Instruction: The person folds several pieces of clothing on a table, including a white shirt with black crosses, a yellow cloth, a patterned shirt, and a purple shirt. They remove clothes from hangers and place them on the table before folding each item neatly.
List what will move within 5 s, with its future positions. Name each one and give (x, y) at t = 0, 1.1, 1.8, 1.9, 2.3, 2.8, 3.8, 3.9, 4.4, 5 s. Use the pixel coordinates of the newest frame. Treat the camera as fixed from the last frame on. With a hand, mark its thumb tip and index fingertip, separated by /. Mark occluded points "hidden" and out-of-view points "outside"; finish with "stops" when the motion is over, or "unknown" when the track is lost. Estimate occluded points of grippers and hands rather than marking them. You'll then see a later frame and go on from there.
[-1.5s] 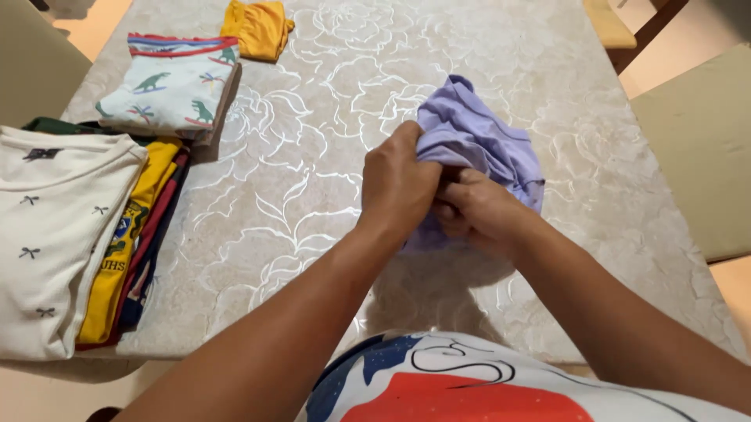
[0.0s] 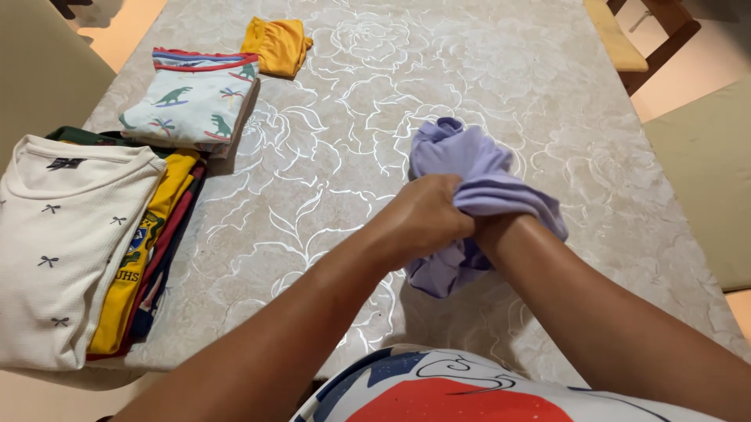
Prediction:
purple t-shirt: (481, 182) (495, 230) (418, 234) (413, 230) (396, 186) (424, 259) (455, 179) (463, 167) (466, 179) (431, 179)
left hand: (463, 226)/(463, 217) (471, 195)/(484, 175) (416, 125)/(427, 144) (431, 142)/(439, 166) (276, 25)/(295, 44) (414, 135)/(431, 182) (368, 165)/(375, 159) (314, 141)/(318, 139) (457, 156)/(467, 153) (336, 77)/(378, 72)
right hand: (455, 144)/(436, 158) (451, 151)/(426, 157) (466, 123)/(439, 131) (462, 126)/(441, 133) (448, 196)/(462, 215) (420, 238)/(416, 214) (547, 71)/(492, 100) (586, 61)/(522, 81) (521, 94)/(470, 111) (525, 113)/(521, 77)

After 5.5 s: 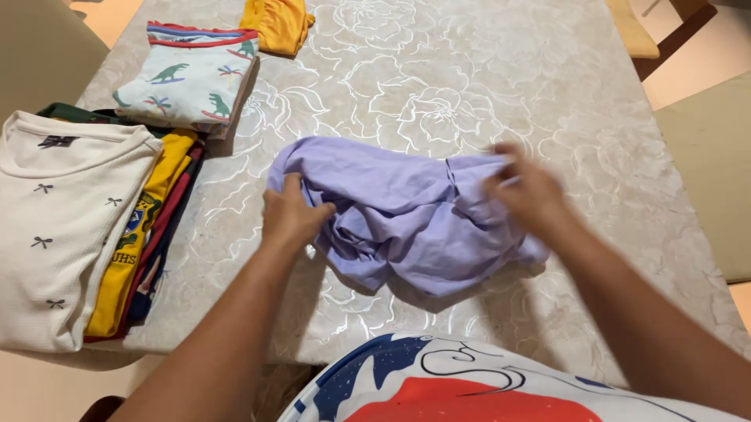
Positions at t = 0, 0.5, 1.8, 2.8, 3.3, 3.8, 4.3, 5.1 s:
purple t-shirt: (405, 213) (343, 177) (445, 179) (390, 166) (377, 176) (403, 171) (415, 182) (413, 231)
left hand: (326, 207)/(298, 179) (232, 100)/(251, 112) (388, 213)/(383, 194) (308, 243)/(304, 232) (279, 209)/(258, 178) (286, 201)/(275, 188) (249, 231)/(233, 232) (271, 226)/(265, 189)
right hand: (483, 192)/(493, 155) (410, 133)/(407, 113) (474, 187)/(485, 195) (569, 191)/(569, 187) (524, 200)/(512, 198) (601, 218)/(590, 219) (623, 240)/(608, 251) (519, 197)/(523, 199)

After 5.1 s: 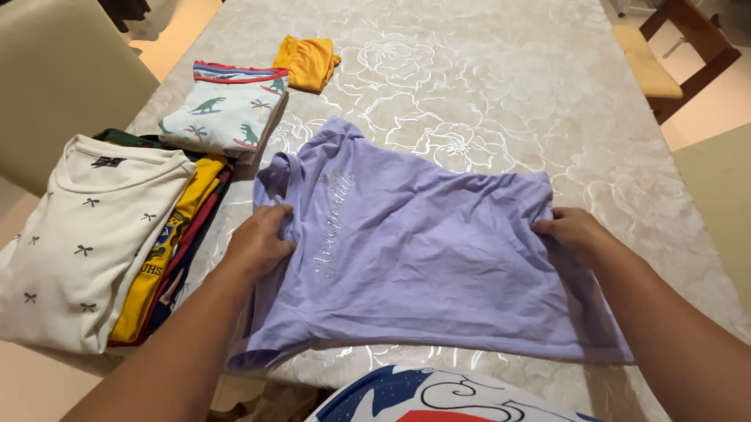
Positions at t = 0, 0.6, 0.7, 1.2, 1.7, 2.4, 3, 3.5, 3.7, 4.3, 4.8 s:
purple t-shirt: (428, 252) (442, 256) (443, 255) (450, 264) (455, 262) (452, 264) (447, 275) (428, 264) (440, 266) (454, 243) (444, 231)
left hand: (291, 242)/(288, 207) (253, 216)/(215, 228) (264, 202)/(239, 204) (298, 175)/(294, 166) (341, 134)/(349, 131) (356, 157)/(358, 148) (356, 214)/(343, 192) (325, 134)/(326, 134) (333, 154)/(333, 156) (338, 144)/(334, 138) (435, 329)/(439, 301)
right hand: (536, 222)/(540, 224) (624, 242)/(635, 240) (634, 233)/(650, 229) (579, 196)/(581, 195) (591, 259)/(589, 262) (618, 217)/(616, 237) (613, 231)/(597, 235) (606, 266)/(576, 279) (653, 191)/(627, 194) (608, 184)/(612, 171) (620, 265)/(627, 266)

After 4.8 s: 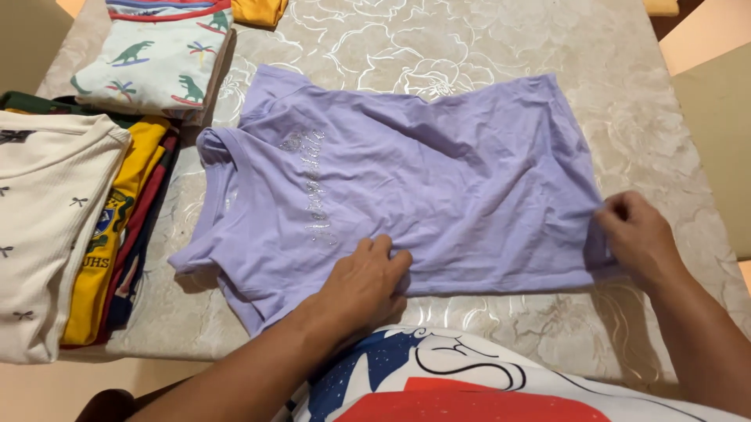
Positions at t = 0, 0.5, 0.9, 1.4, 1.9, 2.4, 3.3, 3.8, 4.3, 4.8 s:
purple t-shirt: (411, 193) (417, 194) (422, 241) (417, 259) (395, 234) (384, 220) (381, 221) (401, 225) (389, 236) (388, 226)
left hand: (399, 300)/(403, 271) (393, 271)/(392, 260) (295, 252)/(300, 251) (222, 262)/(216, 261) (212, 158)/(209, 145) (194, 155)/(186, 145) (187, 170)/(197, 158) (224, 340)/(231, 303) (222, 301)/(208, 311) (172, 355)/(176, 359)
right hand: (594, 219)/(600, 219) (631, 259)/(632, 265) (609, 245)/(621, 241) (316, 139)/(313, 133) (274, 137)/(260, 130) (271, 116)/(271, 107) (391, 199)/(391, 190) (412, 332)/(408, 306) (392, 334)/(394, 314) (361, 335)/(365, 323)

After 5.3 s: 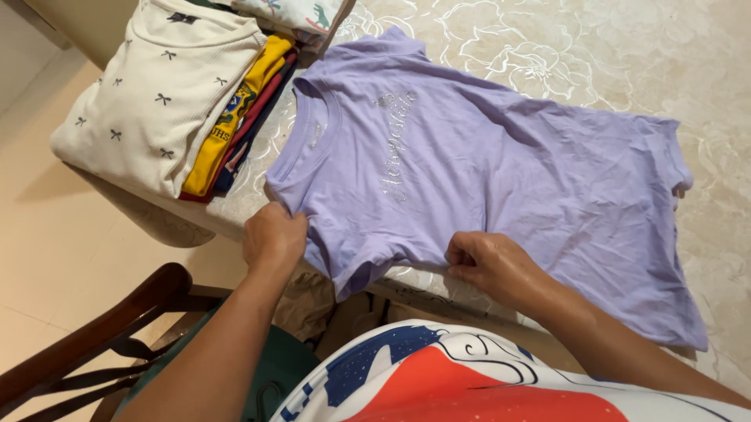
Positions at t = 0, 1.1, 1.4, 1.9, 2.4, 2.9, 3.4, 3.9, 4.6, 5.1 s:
purple t-shirt: (487, 176) (480, 161) (493, 158) (494, 169) (551, 196) (584, 187) (576, 154) (540, 187) (526, 219) (544, 115)
left hand: (303, 212)/(288, 222) (570, 276)/(574, 259) (594, 262)/(595, 253) (603, 245)/(602, 242) (672, 129)/(682, 120) (688, 77)/(685, 72) (708, 189)/(723, 166) (431, 137)/(425, 111) (351, 103)/(348, 112) outside
right hand: (453, 272)/(458, 263) (636, 242)/(650, 233) (677, 261)/(697, 252) (707, 303)/(714, 314) (707, 275)/(703, 280) outside outside (652, 169)/(660, 149) (703, 184)/(695, 187) outside

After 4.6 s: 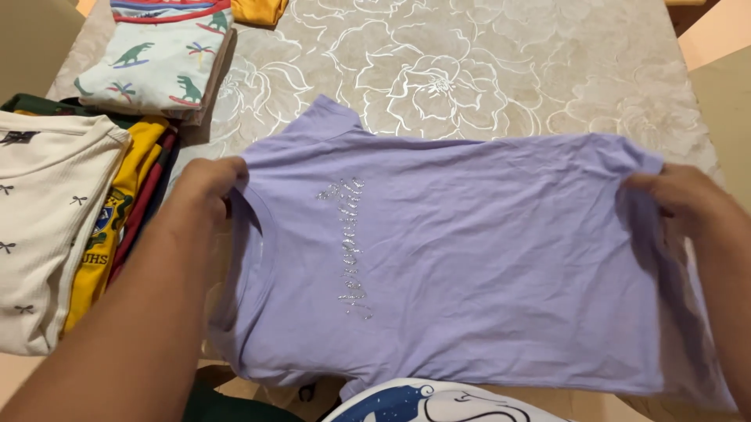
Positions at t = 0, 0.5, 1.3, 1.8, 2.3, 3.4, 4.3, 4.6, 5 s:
purple t-shirt: (458, 258) (453, 147) (438, 164) (437, 209) (440, 183) (441, 189) (448, 181) (458, 184) (452, 183)
left hand: (246, 165)/(247, 174) (211, 17)/(215, 19) (216, 211)/(234, 202) (217, 236)/(221, 227) (294, 175)/(289, 162) (258, 187)/(265, 178) (439, 110)/(445, 106) (456, 104)/(455, 91) (447, 100)/(445, 89)
right hand: (630, 184)/(625, 186) (725, 125)/(719, 117) (652, 229)/(639, 212) (670, 235)/(678, 231) (330, 201)/(336, 185) (349, 211)/(347, 184) (544, 109)/(548, 91) (522, 136)/(523, 119) (589, 144)/(592, 135)

